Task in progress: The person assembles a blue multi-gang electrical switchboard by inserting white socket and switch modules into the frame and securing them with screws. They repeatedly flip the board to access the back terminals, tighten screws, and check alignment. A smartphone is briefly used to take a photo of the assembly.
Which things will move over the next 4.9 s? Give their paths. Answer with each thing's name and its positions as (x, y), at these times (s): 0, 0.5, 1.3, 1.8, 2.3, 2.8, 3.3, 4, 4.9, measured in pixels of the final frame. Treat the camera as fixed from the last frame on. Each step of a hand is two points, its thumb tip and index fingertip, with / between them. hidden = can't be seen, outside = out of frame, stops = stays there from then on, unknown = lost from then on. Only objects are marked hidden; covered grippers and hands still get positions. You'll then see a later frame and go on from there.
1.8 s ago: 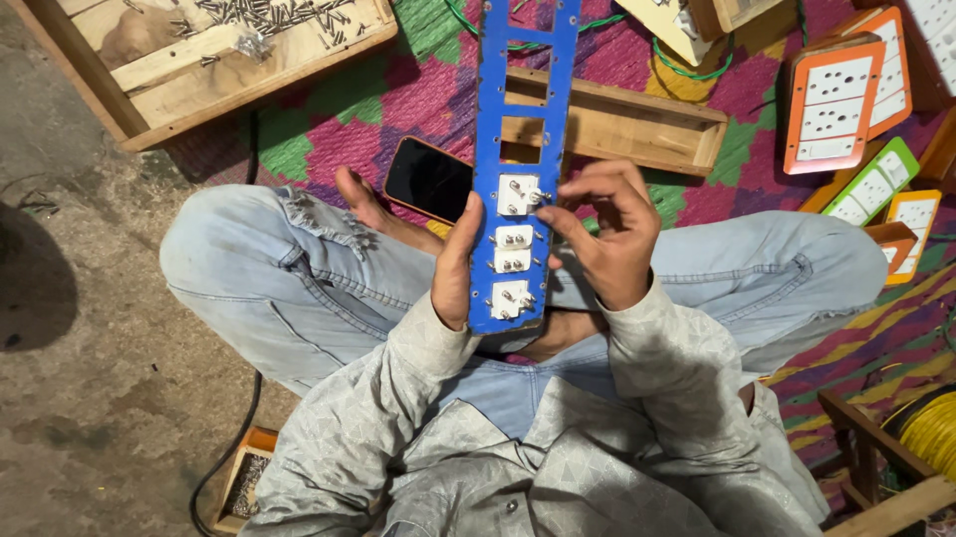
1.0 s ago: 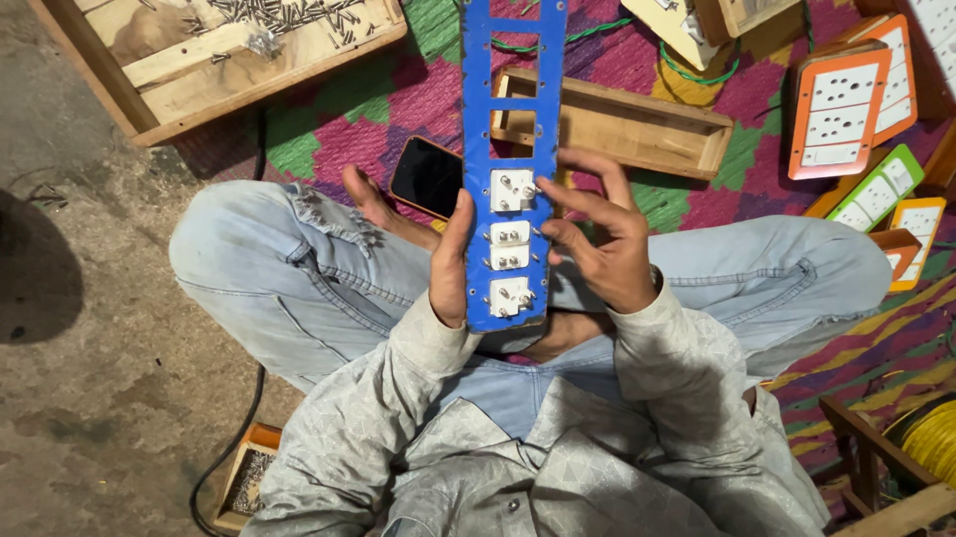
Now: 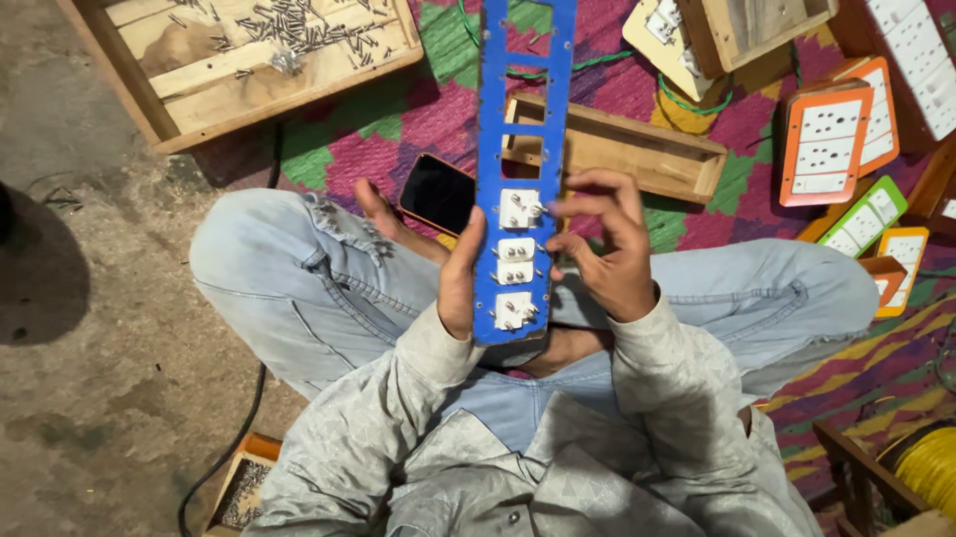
blue switchboard frame: (521, 161) (527, 143) (373, 149) (383, 135) (413, 154) (421, 154) (437, 148) (455, 146) (503, 186)
small metal screw: hidden hidden hidden (477, 22) (475, 210) (484, 209) (490, 213) (488, 223) hidden
left hand: (469, 211)/(536, 211) (512, 233)/(477, 185) (405, 184)/(392, 170) (422, 186)/(407, 169) (452, 205)/(435, 188) (458, 212)/(440, 189) (465, 217)/(445, 187) (473, 223)/(449, 189) (532, 334)/(550, 223)
right hand: (550, 234)/(556, 208) (533, 246)/(542, 182) outside outside (491, 222)/(488, 205) (500, 220)/(498, 206) (504, 222)/(505, 213) (507, 219)/(507, 215) (572, 211)/(592, 193)

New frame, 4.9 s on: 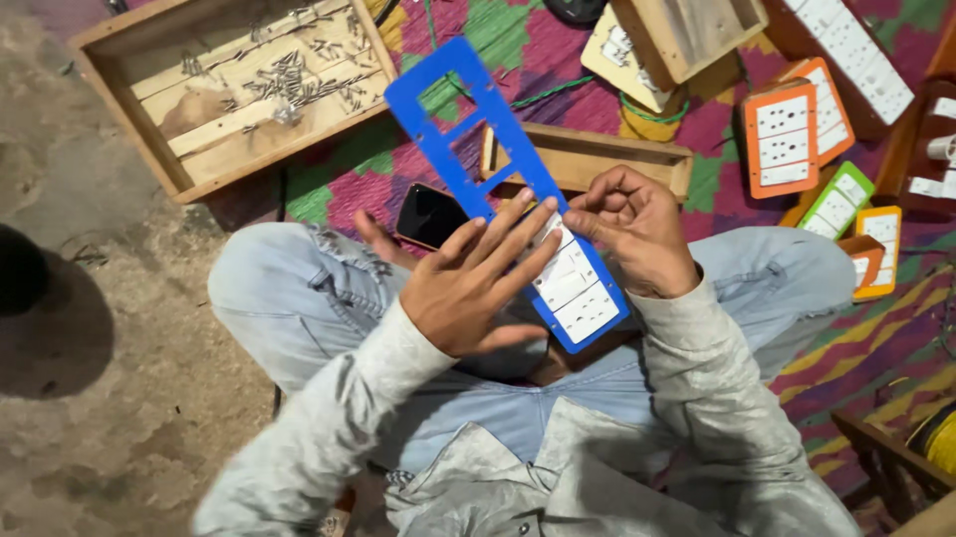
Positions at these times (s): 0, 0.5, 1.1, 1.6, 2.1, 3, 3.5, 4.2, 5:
blue switchboard frame: (511, 201) (512, 274) (220, 63) (234, 62) (243, 64) (439, 130) (539, 185) (548, 190) (541, 184)
small metal nut: hidden hidden hidden hidden hidden (527, 93) (570, 177) (571, 184) (568, 176)
left hand: (552, 334)/(558, 227) (534, 302)/(573, 270) (223, 145)/(276, 84) (202, 118)/(290, 62) (211, 115)/(297, 63) (384, 146)/(463, 131) (495, 178)/(556, 182) (505, 180)/(562, 187) (492, 180)/(562, 179)
right hand: (575, 219)/(592, 201) (581, 260)/(596, 239) (479, 42)/(482, 45) outside outside (536, 102)/(538, 91) (576, 187)/(578, 174) (571, 189)/(584, 177) (572, 199)/(573, 171)

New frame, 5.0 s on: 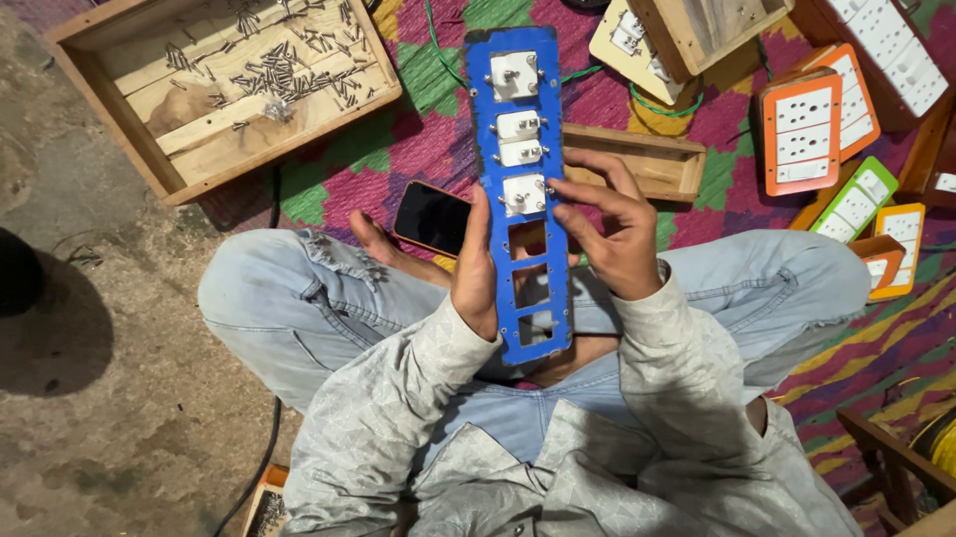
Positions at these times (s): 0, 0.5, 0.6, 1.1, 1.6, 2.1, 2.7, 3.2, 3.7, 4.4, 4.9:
blue switchboard frame: (521, 195) (530, 201) (528, 201) (532, 201) (524, 196) (519, 197) (517, 195) (518, 197) (534, 194) (545, 196) (527, 199)
left hand: (469, 192)/(545, 190) (480, 195)/(543, 192) (479, 196)/(541, 193) (481, 195)/(549, 199) (474, 196)/(545, 194) (467, 196)/(543, 190) (463, 195)/(539, 187) (466, 196)/(544, 197) (504, 208)/(533, 199) (516, 217)/(530, 203) (479, 202)/(536, 201)
right hand: (554, 212)/(553, 183) (557, 201)/(565, 188) (555, 204)/(565, 190) (559, 206)/(565, 189) (552, 219)/(559, 186) (550, 219)/(552, 191) (551, 214)/(560, 181) (550, 209)/(555, 187) (555, 202)/(563, 191) (563, 201)/(564, 205) (560, 204)/(558, 186)

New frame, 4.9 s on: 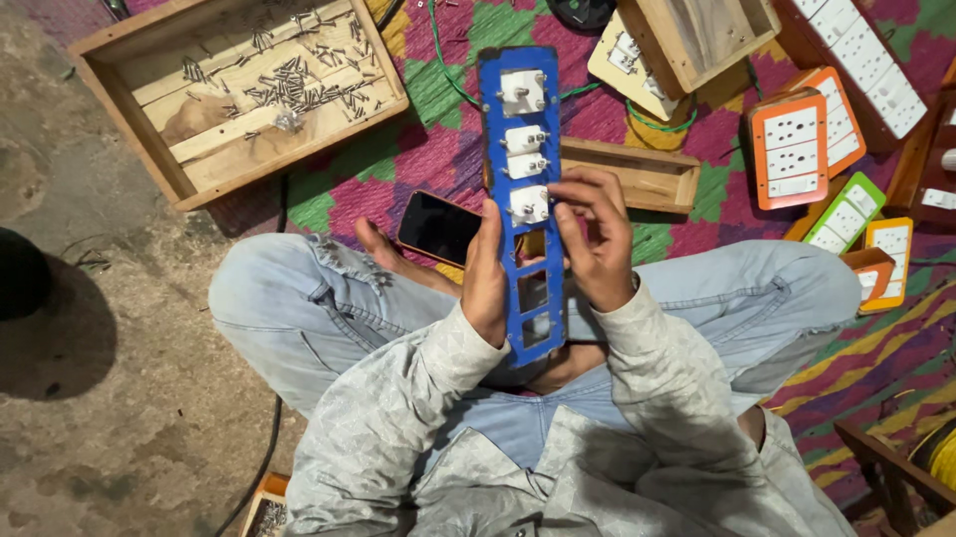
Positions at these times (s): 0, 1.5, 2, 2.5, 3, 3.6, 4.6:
right hand: (560, 209)/(558, 191) (552, 215)/(564, 187) (555, 211)/(568, 195) (545, 223)/(557, 206) (555, 211)/(567, 199) (552, 223)/(564, 201) (552, 230)/(560, 201)

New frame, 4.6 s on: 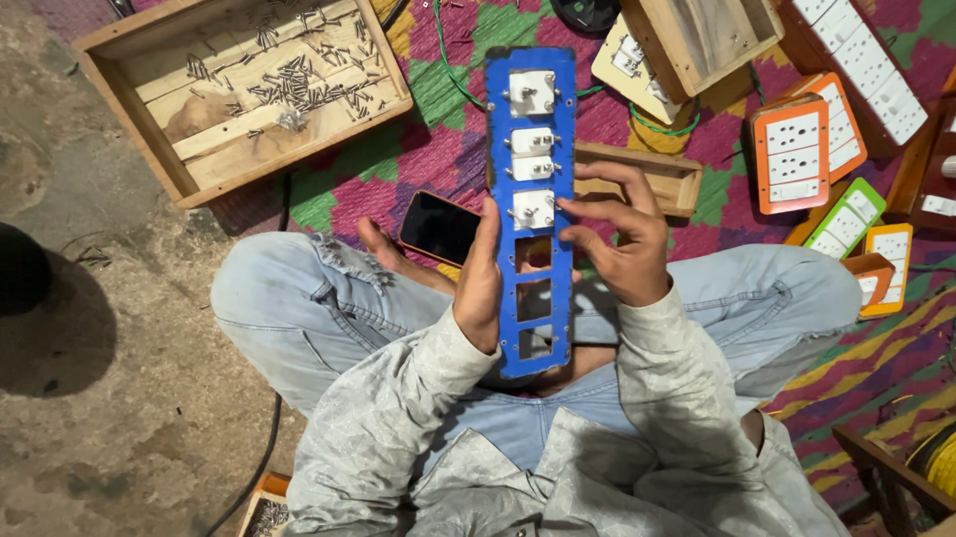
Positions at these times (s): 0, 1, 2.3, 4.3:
blue switchboard frame: (533, 210) (529, 208) (494, 166) (520, 269)
left hand: (482, 199)/(553, 199) (477, 199)/(553, 200) (479, 217)/(460, 166) (391, 247)/(380, 248)
right hand: (556, 232)/(565, 204) (557, 228)/(567, 203) (495, 304)/(510, 214) outside

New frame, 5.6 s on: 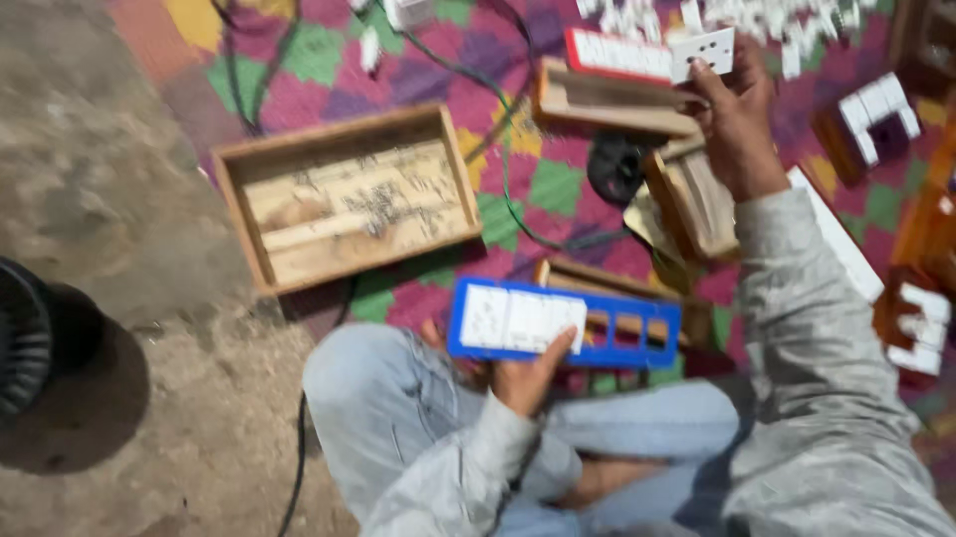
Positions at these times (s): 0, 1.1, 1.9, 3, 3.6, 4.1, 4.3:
blue switchboard frame: (565, 324) (570, 340) (589, 372) (547, 497) (541, 453) (519, 413) (521, 373)
white socket module: (702, 55) (614, 337) (609, 369) (588, 476) (582, 434) (561, 394) (565, 354)
left hand: (573, 336)/(562, 317) (574, 360)/(570, 337) (596, 388)/(579, 360) (578, 502)/(527, 455) (574, 444)/(515, 385) (564, 413)/(524, 380) (562, 388)/(536, 371)
right hand: (695, 73)/(720, 42) (620, 351)/(629, 371) (732, 383)/(746, 348) (768, 369)/(752, 376) outside outside outside

